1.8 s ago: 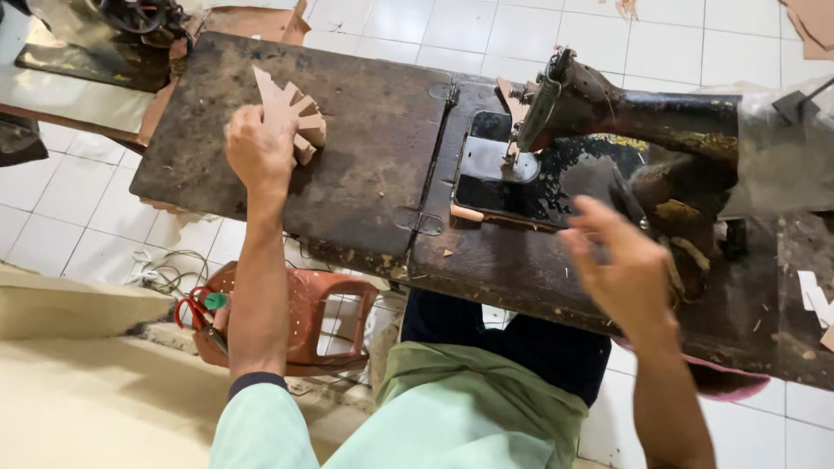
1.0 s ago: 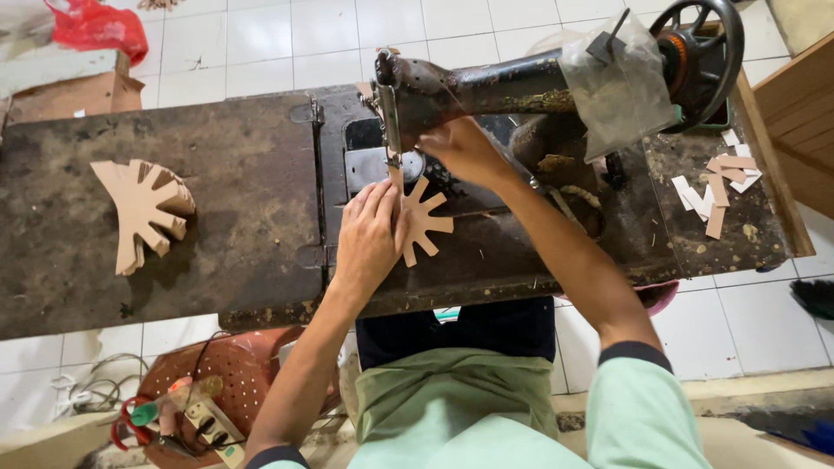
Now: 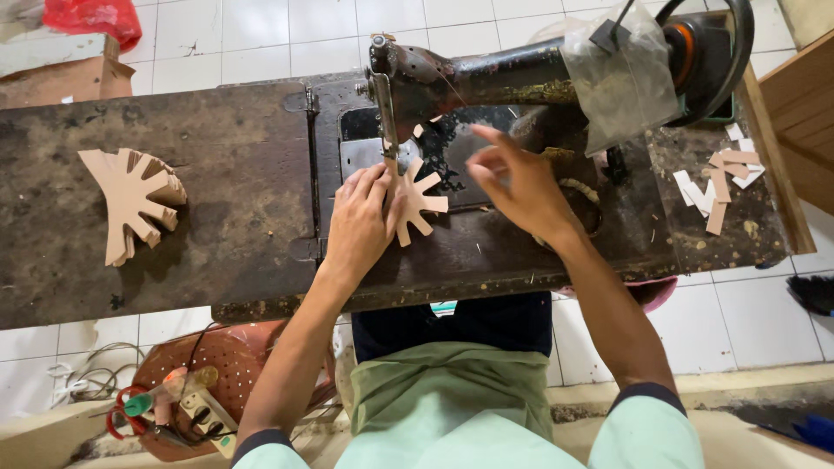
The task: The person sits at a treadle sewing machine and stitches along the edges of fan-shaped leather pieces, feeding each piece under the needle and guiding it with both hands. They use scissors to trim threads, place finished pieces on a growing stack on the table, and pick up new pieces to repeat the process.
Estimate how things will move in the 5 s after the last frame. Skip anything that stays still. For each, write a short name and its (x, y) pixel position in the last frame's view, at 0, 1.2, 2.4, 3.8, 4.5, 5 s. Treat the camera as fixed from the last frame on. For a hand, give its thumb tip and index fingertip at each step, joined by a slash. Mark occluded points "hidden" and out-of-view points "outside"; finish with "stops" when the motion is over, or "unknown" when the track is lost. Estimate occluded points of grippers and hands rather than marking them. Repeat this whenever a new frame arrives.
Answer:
tan fan-shaped leather piece: (417, 129) (428, 113) (429, 115) hidden hidden hidden
tan fan-shaped leather piece: (409, 201) (406, 187) (406, 187) (406, 176) (373, 164) (373, 143)
large scissors with wrapped handles: (563, 198) (455, 168) (459, 170) (540, 194) stops
left hand: (401, 197)/(388, 173) (390, 123)/(382, 106) (393, 108)/(392, 92) (420, 208)/(424, 180) (384, 198)/(376, 184) (369, 177)/(367, 147)
right hand: (475, 168)/(476, 129) (449, 189)/(471, 160) (451, 193)/(479, 163) (423, 135)/(428, 147) (418, 135)/(421, 145) (413, 136)/(421, 149)

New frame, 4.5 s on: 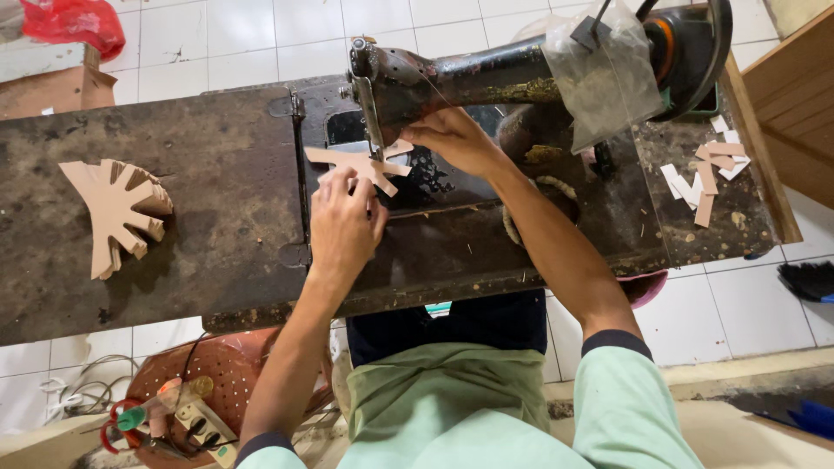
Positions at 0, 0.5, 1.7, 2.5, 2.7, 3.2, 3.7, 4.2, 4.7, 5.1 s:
tan fan-shaped leather piece: (362, 167) (362, 145) (342, 132) (383, 188) (386, 187) (382, 171) (358, 162) (367, 143) (367, 137) (350, 146)
left hand: (375, 201)/(366, 186) (359, 180)/(356, 150) (370, 174)/(357, 147) (406, 213)/(387, 176) (406, 216)/(412, 188) (416, 213)/(405, 183) (356, 198)/(351, 180) (383, 171)/(372, 141) (374, 169)/(373, 147) (378, 189)/(355, 155)
right hand: (406, 136)/(410, 146) (402, 137)/(411, 150) (402, 136)/(396, 132) (403, 132)/(410, 143) (402, 132)/(400, 138) (401, 134)/(403, 144) (400, 134)/(390, 127) (399, 134)/(390, 131) (395, 134)/(382, 120) (398, 134)/(413, 146)

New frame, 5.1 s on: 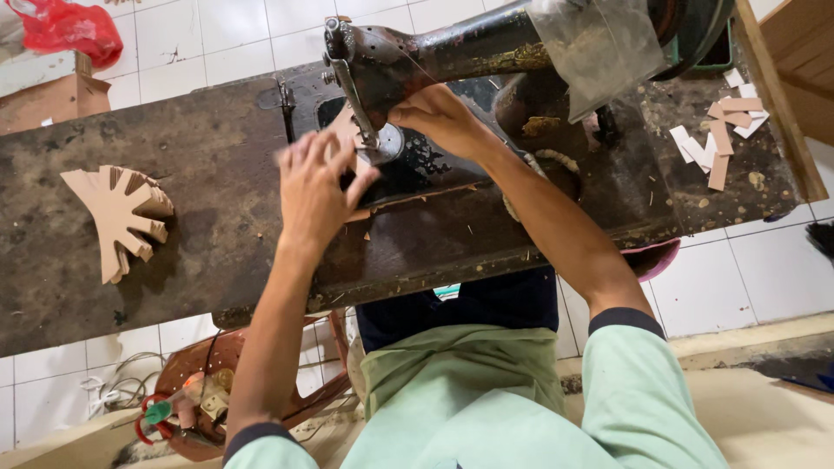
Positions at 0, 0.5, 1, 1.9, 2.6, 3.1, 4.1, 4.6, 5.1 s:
tan fan-shaped leather piece: (344, 133) (372, 179) (375, 171) (362, 143) (359, 130) (337, 118) (375, 180) (378, 174) (364, 159)
left hand: (376, 175)/(351, 141) (402, 196)/(382, 172) (398, 198)/(402, 179) (364, 187)/(353, 175) (372, 154)/(365, 129) (368, 151)/(359, 131) (391, 185)/(384, 171) (412, 194)/(407, 178) (414, 191)/(396, 174)
right hand: (394, 117)/(409, 127) (396, 117)/(400, 126) (396, 117)/(388, 116) (396, 119)/(403, 130) (392, 118)/(380, 104) (391, 120)/(378, 102) (397, 117)/(400, 123) (395, 117)/(400, 123) (395, 117)/(419, 131)

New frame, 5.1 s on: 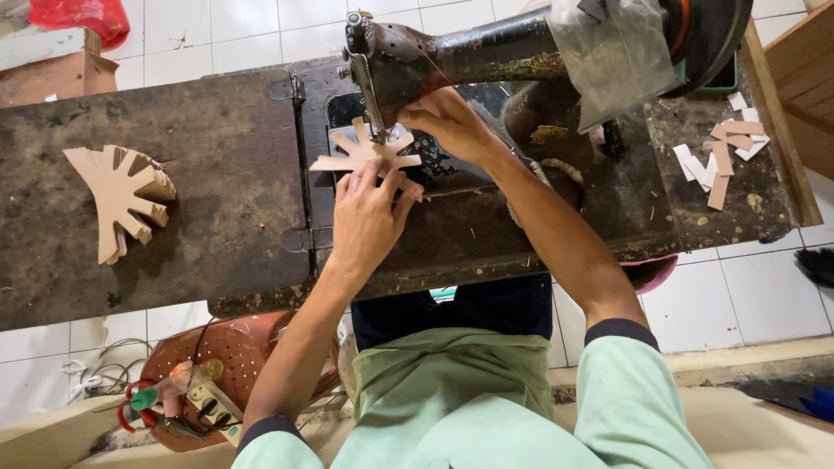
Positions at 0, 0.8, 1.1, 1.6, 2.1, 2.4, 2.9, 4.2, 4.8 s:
tan fan-shaped leather piece: (370, 156) (383, 137) (384, 132) (377, 125) (391, 171) (391, 169) (387, 160) (385, 135) (339, 145)
left hand: (418, 191)/(401, 173) (383, 153)/(373, 120) (384, 154)/(379, 125) (374, 148)/(367, 126) (413, 207)/(388, 179) (386, 196)/(386, 175) (383, 195)/(383, 172) (385, 153)/(385, 125) (387, 188)/(359, 157)
right hand: (403, 117)/(425, 133) (403, 116)/(394, 108) (402, 113)/(399, 117) (400, 115)/(393, 108) (403, 115)/(409, 123) (403, 116)/(407, 125) (403, 116)/(408, 124) (400, 117)/(390, 108) (402, 116)/(408, 124)

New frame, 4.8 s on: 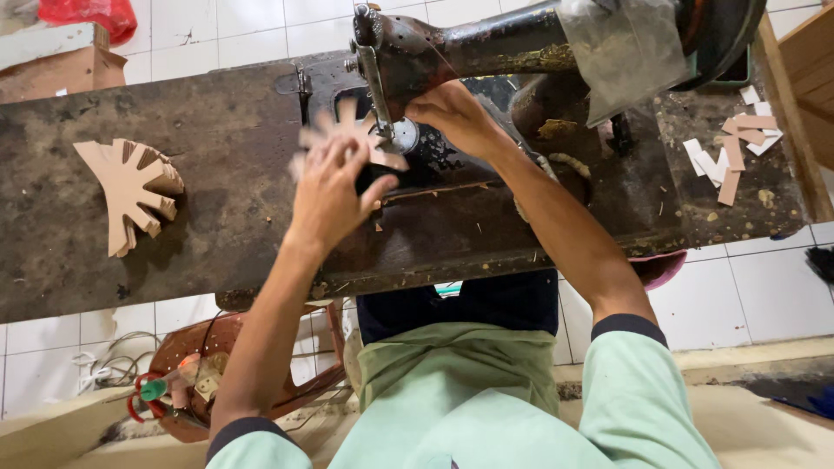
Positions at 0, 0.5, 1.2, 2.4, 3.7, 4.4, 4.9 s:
tan fan-shaped leather piece: (345, 139) (388, 159) (381, 144) (408, 115) stops
tan fan-shaped leather piece: (124, 186) (124, 186) (124, 186) (124, 186) (366, 196) (411, 187) (407, 187)
black sewing machine handwheel: (715, 22) (715, 22) (715, 22) (705, 9) (713, 8) stops
left hand: (393, 183)/(365, 151) (404, 194)/(397, 163) (375, 182)/(376, 160) (387, 147)/(381, 119) (353, 186)/(350, 160) (400, 175)/(390, 146) (395, 174)/(387, 145)
right hand: (409, 110)/(414, 119) (408, 110)/(418, 121) (407, 111)/(414, 122) outside (447, 184)/(440, 146) (420, 96)/(413, 92) (425, 121)/(423, 97)

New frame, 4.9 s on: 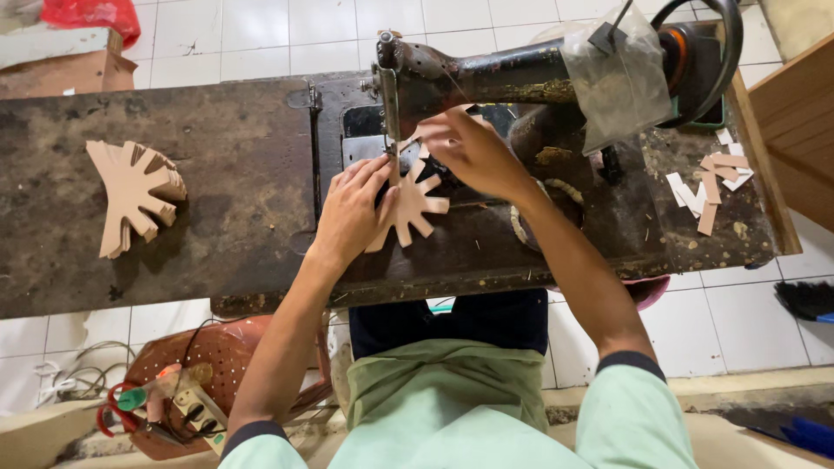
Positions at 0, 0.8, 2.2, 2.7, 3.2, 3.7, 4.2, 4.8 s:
tan fan-shaped leather piece: (420, 135) (420, 135) (420, 135) (454, 128) hidden hidden hidden hidden
tan fan-shaped leather piece: (407, 203) (401, 187) (401, 187) (401, 187) (401, 187) (410, 180) (409, 180) (371, 161)
large scissors with wrapped handles: (534, 193) (521, 186) (457, 163) (453, 165) (526, 181) (548, 186) stops
left hand: (395, 190)/(389, 163) (372, 158)/(365, 134) (386, 122)/(382, 119) (382, 120)/(379, 116) (355, 122)/(352, 115) (423, 207)/(427, 178) (426, 204)/(424, 178) (396, 199)/(387, 179)
right hand: (427, 143)/(426, 120) (519, 213)/(528, 172) (457, 190)/(476, 157) (449, 190)/(473, 163) (528, 203)/(544, 164) (426, 126)/(427, 132) (425, 127)/(410, 121) (426, 127)/(414, 126)

